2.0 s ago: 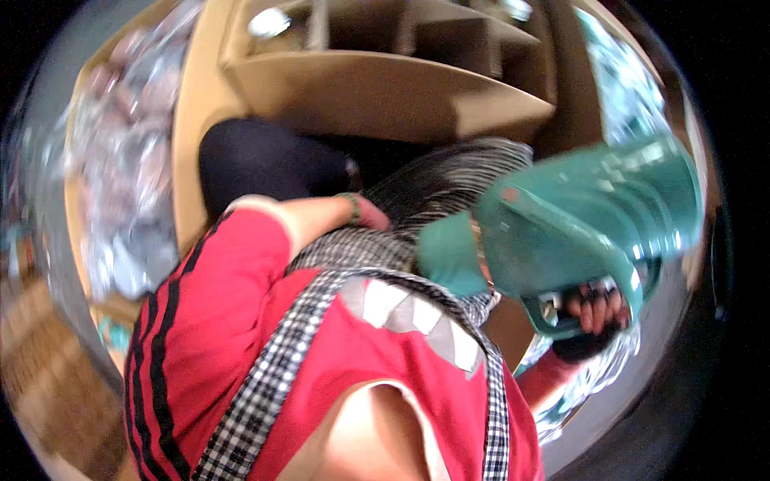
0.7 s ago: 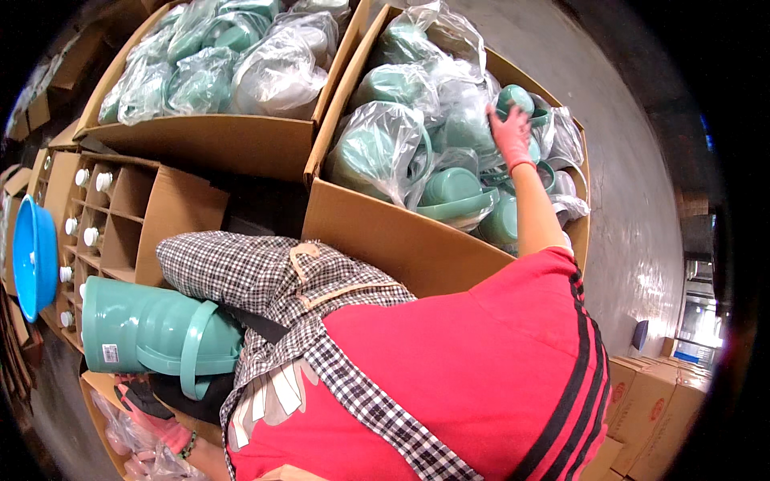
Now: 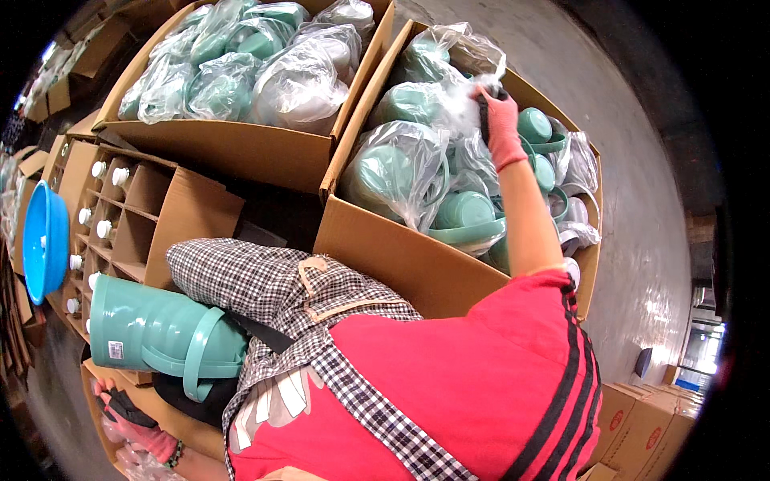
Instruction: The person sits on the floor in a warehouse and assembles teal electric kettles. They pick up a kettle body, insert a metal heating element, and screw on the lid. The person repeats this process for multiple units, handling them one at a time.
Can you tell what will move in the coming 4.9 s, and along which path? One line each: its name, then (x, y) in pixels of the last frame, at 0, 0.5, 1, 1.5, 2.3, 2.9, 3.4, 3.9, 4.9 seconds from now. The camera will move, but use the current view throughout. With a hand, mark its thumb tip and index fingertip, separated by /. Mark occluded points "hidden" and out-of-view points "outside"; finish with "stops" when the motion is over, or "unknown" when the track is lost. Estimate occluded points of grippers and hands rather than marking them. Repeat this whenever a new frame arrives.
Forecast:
teal flask with handle: (168, 331) (168, 331) (168, 331) (168, 331) (168, 331) (154, 300) (94, 349) (98, 337) (487, 114)
clear plastic bag: (460, 106) (275, 181) (151, 238) (217, 239) (193, 325) (128, 342) (118, 189) (169, 266) (451, 184)
left hand: (107, 399)/(100, 382) (93, 347)/(83, 315) (45, 337)/(41, 319) (140, 352)/(130, 347) (241, 387)/(229, 370) (207, 429)/(200, 418) (130, 349)/(133, 317) (84, 424)/(76, 360) (107, 258)/(98, 232)
right hand: (474, 89)/(476, 90) (237, 460)/(217, 457) (175, 315)/(161, 306) (162, 303)/(148, 293) (180, 273)/(164, 268) (170, 315)/(159, 312) (152, 312)/(142, 294) (192, 396)/(161, 343) (590, 71)/(566, 46)

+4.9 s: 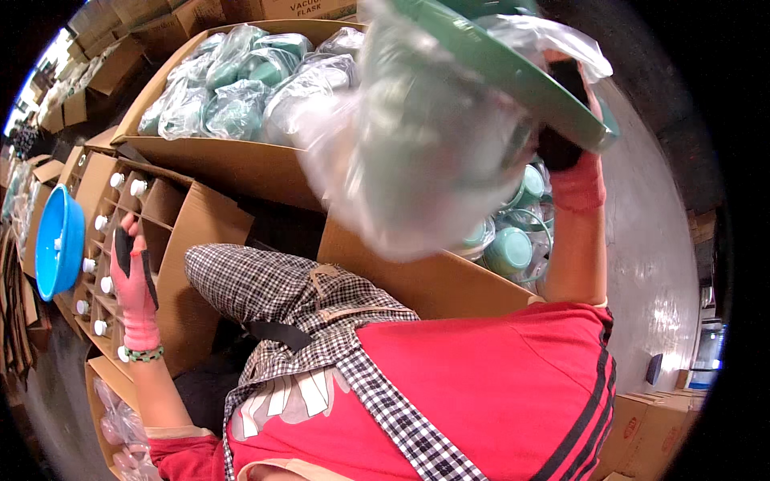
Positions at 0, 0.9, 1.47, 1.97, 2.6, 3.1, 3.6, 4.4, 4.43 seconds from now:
teal flask with handle: (445, 114) (505, 120) (474, 120) (474, 120) (474, 120) hidden hidden hidden hidden
clear plastic bag: (409, 156) (480, 116) (464, 124) (464, 124) (464, 124) hidden hidden hidden hidden
teal flask body with handle: (387, 182) (387, 182) (387, 182) (387, 182) (387, 182) (320, 103) (94, 330) (242, 282) (242, 281)
clear plastic bag: (388, 176) (388, 176) (388, 176) (388, 176) (388, 176) (353, 115) (108, 345) (157, 373) (153, 368)
left hand: (133, 241)/(127, 219) (195, 263)/(196, 252) (188, 282)/(188, 271) (185, 318)/(183, 312) (192, 329)/(189, 323) (186, 327)/(180, 317) (120, 363)/(99, 337) (186, 334)/(176, 318) (190, 330)/(178, 313)
right hand: (540, 71)/(520, 55) (494, 114)/(492, 122) (496, 128)/(519, 134) (501, 159)/(504, 168) (421, 167)/(453, 142) outside unknown

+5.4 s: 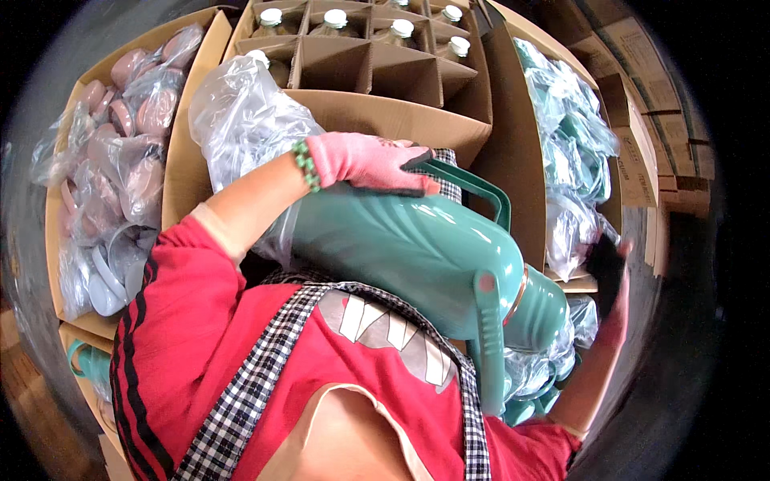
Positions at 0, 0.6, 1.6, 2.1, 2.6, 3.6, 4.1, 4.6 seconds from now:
teal flask body with handle: (415, 253) (432, 96) (361, 152) (396, 152) (346, 153) (354, 149) (365, 171) (351, 153)
clear plastic bag: (250, 138) (265, 168) (317, 244) stops
round teal screw cap with black center: hidden outside (382, 61) (466, 75) (363, 59) (378, 68) (410, 45) outside
left hand: (433, 193)/(430, 156) (294, 237)/(289, 202) (324, 210)/(310, 179) (334, 240)/(317, 202) (301, 34)/(295, 27) (343, 29)/(338, 28) (392, 142)/(386, 29) (294, 29)/(267, 17)
right hand: (607, 238)/(576, 233) (557, 159)/(556, 123) (352, 261)/(352, 245) (384, 274)/(383, 262) (445, 108)/(447, 91) (467, 94)/(451, 70) (542, 47)/(482, 14) outside/(335, 6)

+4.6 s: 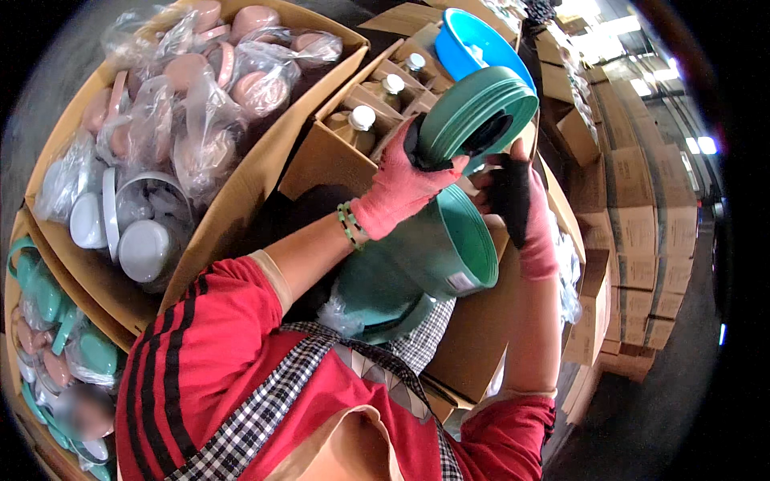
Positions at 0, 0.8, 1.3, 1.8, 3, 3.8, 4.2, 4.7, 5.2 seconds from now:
round teal screw cap with black center: (479, 117) (309, 69) (307, 65) (354, 121) (372, 168) (417, 68) (461, 115) (455, 202) (458, 206)
silvery glass flask liner: (357, 130) (354, 134) (398, 105) (494, 103) (453, 218) (444, 213) (450, 225) hidden hidden
left hand: (461, 161)/(446, 126) (297, 90)/(292, 84) (279, 98)/(285, 84) (408, 89)/(437, 95) (429, 157)/(442, 158) (389, 63)/(389, 41) (432, 90)/(426, 54) (439, 215)/(446, 157) (452, 238)/(461, 184)
right hand: (505, 144)/(484, 154) (364, 149)/(360, 120) (434, 96)/(445, 84) (534, 204)/(542, 188) (450, 243)/(450, 198) (436, 233)/(437, 195) (539, 185)/(498, 171) (496, 219)/(478, 194) (496, 208)/(475, 189)

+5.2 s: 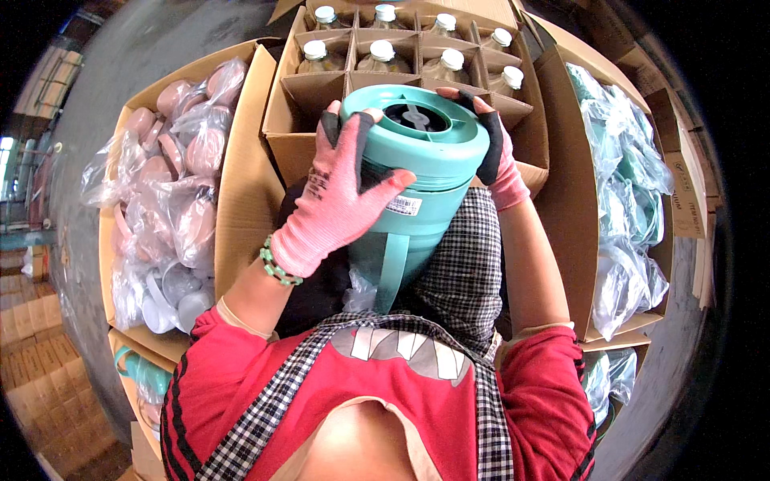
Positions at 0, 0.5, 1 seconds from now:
left hand: (408, 177)/(373, 112) (359, 150)/(363, 96) (381, 163)/(360, 117)
right hand: (478, 99)/(440, 94) (484, 126)/(463, 114) (482, 107)/(452, 99)

